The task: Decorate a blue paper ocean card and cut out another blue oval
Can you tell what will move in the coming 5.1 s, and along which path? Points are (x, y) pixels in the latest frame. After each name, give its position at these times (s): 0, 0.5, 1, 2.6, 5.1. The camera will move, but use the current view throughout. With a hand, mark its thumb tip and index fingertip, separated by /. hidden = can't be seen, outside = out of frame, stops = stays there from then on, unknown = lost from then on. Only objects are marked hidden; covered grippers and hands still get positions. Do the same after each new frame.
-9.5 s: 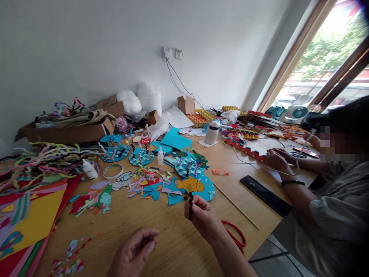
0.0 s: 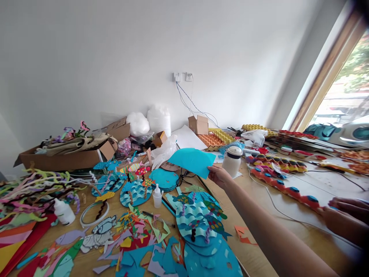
blue paper sheet with a speckled oval attached: (193, 160) (188, 158) outside hidden hidden
right hand: (208, 163)/(206, 164) (217, 177)/(221, 179) unknown

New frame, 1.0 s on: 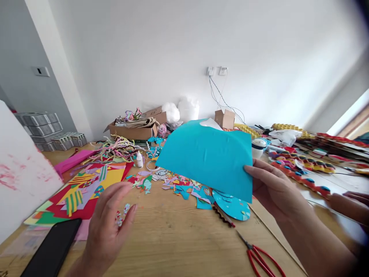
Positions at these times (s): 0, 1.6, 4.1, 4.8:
blue paper sheet with a speckled oval attached: (206, 158) (124, 183) (151, 229) (160, 232)
red-handled scissors: (259, 258) (259, 258) hidden (188, 207)
left hand: (133, 202)/(133, 185) (114, 192)/(109, 180) (125, 224)/(128, 208) (141, 223)/(145, 203)
right hand: (244, 168)/(239, 160) (176, 207)/(177, 211) unknown

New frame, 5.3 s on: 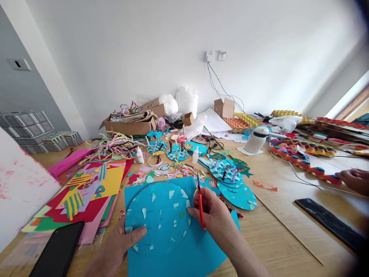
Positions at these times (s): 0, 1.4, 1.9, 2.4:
blue paper sheet with a speckled oval attached: (170, 229) hidden hidden (128, 175)
red-handled scissors: (201, 205) (161, 218) (145, 211) (189, 231)
right hand: (186, 208)/(197, 204) (169, 219)/(165, 212) (155, 210)/(153, 205) (182, 230)/(183, 235)

